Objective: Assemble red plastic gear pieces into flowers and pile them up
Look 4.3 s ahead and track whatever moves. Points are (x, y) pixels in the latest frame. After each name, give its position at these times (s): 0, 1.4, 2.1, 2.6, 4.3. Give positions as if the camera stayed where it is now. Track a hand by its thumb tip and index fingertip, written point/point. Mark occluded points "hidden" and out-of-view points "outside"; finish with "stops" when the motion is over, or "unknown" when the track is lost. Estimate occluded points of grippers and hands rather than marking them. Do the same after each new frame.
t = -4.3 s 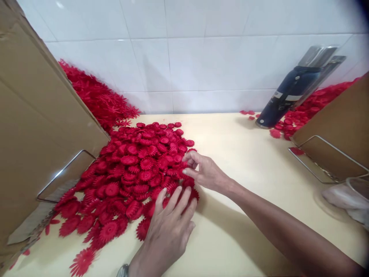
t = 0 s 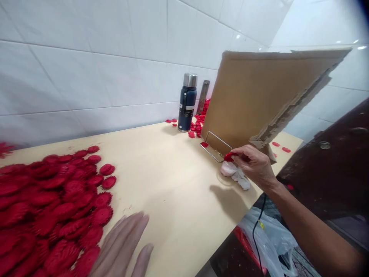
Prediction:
left hand: (144, 246)/(146, 218) (88, 202)/(97, 183) (96, 197)/(114, 177) (109, 204)/(124, 194) (88, 191)/(121, 172)
right hand: (234, 155)/(231, 155) (91, 213)/(97, 193) (99, 207)/(103, 184) (111, 189)/(113, 197) (93, 195)/(89, 181)

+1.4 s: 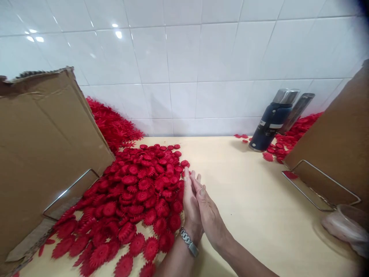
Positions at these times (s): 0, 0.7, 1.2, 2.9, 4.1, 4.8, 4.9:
stack of red flower pieces: hidden hidden hidden hidden (202, 211) (208, 221) (208, 220)
left hand: (186, 179)/(188, 168) (190, 178)/(200, 169) (196, 187)/(205, 185) (189, 172)/(207, 167) (208, 211)/(206, 201) (205, 207)/(216, 213) (206, 208)/(215, 214)
right hand: (197, 187)/(190, 176) (197, 185)/(193, 171) (197, 177)/(192, 183) (193, 176)/(187, 166) (212, 210)/(207, 204) (208, 221)/(211, 220) (209, 216)/(210, 223)

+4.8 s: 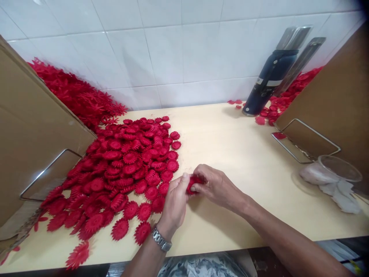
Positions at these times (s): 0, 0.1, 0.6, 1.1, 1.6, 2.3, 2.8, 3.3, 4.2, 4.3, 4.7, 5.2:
stack of red flower pieces: (195, 184) (195, 183) (189, 187) (191, 184) (192, 187) (189, 184) (187, 184) (191, 191) (194, 192) (194, 192) (187, 185) (194, 187)
red flower piece: hidden hidden (204, 149) (213, 135) stops
red flower piece: hidden hidden hidden hidden (201, 152) (214, 149) stops
left hand: (191, 172)/(202, 176) (192, 172)/(202, 177) (193, 182)/(194, 176) (191, 177)/(197, 179) (193, 180)/(197, 181) (195, 183)/(199, 184) (185, 177)/(192, 183) (193, 182)/(198, 186) (197, 185)/(202, 188) (197, 186)/(203, 189) (190, 182)/(192, 179) (195, 181)/(204, 187)
right hand: (195, 184)/(197, 183) (196, 180)/(197, 185) (209, 151)/(204, 153) (189, 184)/(189, 184) (206, 155)/(200, 158) (191, 178)/(187, 181) (188, 184)/(184, 180) (190, 180)/(190, 189) (192, 182)/(195, 190) (193, 180)/(196, 188) (226, 140)/(223, 140) (193, 180)/(193, 187)

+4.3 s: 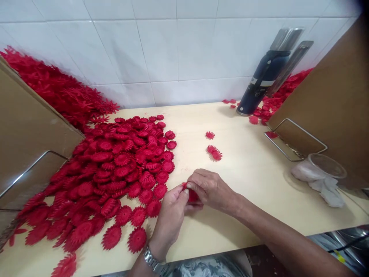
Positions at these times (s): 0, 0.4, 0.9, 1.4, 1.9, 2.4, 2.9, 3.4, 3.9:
stack of red flower pieces: (191, 194) (184, 187) (191, 189) (183, 189) (190, 193) (184, 192) (191, 195) (190, 196) (190, 182)
left hand: (195, 188)/(200, 191) (187, 184)/(189, 180) (193, 183)/(201, 188) (186, 184)/(189, 184) (191, 188)/(199, 190) (189, 188)/(190, 184) (192, 186)/(199, 191) (195, 187)/(197, 192) (188, 180)/(195, 179)
right hand: (190, 181)/(193, 190) (222, 139)/(219, 140) (190, 182)/(190, 189) (214, 144)/(211, 144) (186, 186)/(188, 192) (214, 144)/(212, 143) (189, 184)/(190, 190) (203, 154)/(201, 160) (190, 184)/(188, 177)

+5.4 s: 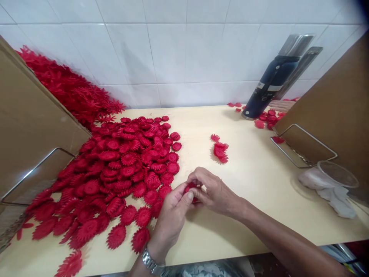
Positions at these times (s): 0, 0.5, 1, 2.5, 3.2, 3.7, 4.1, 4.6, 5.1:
stack of red flower pieces: (191, 191) (192, 198) (187, 194) (194, 191) (198, 193) (194, 197) (201, 194) (194, 197) (200, 198)
red flower piece: hidden hidden hidden hidden hidden (232, 155) (236, 166) stops
left hand: (198, 192)/(200, 180) (194, 192)/(199, 180) (191, 191)/(190, 184) (191, 181)/(196, 177) (200, 190)/(206, 193) (198, 191)/(200, 194) (204, 192)/(211, 195) (197, 193)/(201, 194) (203, 195)/(209, 197)
right hand: (195, 189)/(190, 189) (193, 187)/(190, 194) (222, 147)/(216, 149) (197, 181)/(194, 174) (194, 190)/(194, 193) (233, 156)/(229, 152) (197, 193)/(199, 196) (229, 162)/(224, 159) (201, 191)/(199, 197)

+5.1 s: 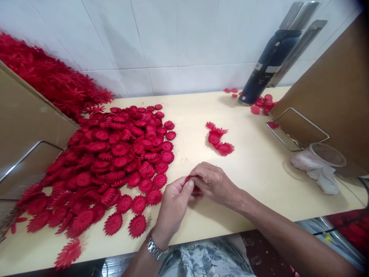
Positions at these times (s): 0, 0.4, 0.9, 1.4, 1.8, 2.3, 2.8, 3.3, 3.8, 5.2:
stack of red flower pieces: (193, 184) (188, 185) (195, 187) (192, 186) (197, 183) (193, 186) (192, 195) (193, 193) (187, 189) (190, 185)
red flower piece: hidden hidden hidden hidden hidden hidden hidden (219, 145) (216, 153) (216, 153)
left hand: (196, 181)/(202, 182) (192, 183)/(194, 182) (196, 183)/(202, 187) (194, 182)/(198, 188) (200, 186)/(205, 188) (193, 182)/(193, 186) (190, 179)/(190, 197) (196, 186)/(192, 189) (188, 180)/(185, 177) (190, 183)/(189, 200)
right hand: (193, 177)/(192, 183) (226, 149)/(219, 146) (193, 180)/(194, 186) (221, 153)/(217, 146) (197, 179)/(198, 186) (197, 181)/(199, 187) (195, 187)/(200, 193) (224, 150)/(220, 154) (189, 189)/(190, 183) (192, 186)/(197, 186)

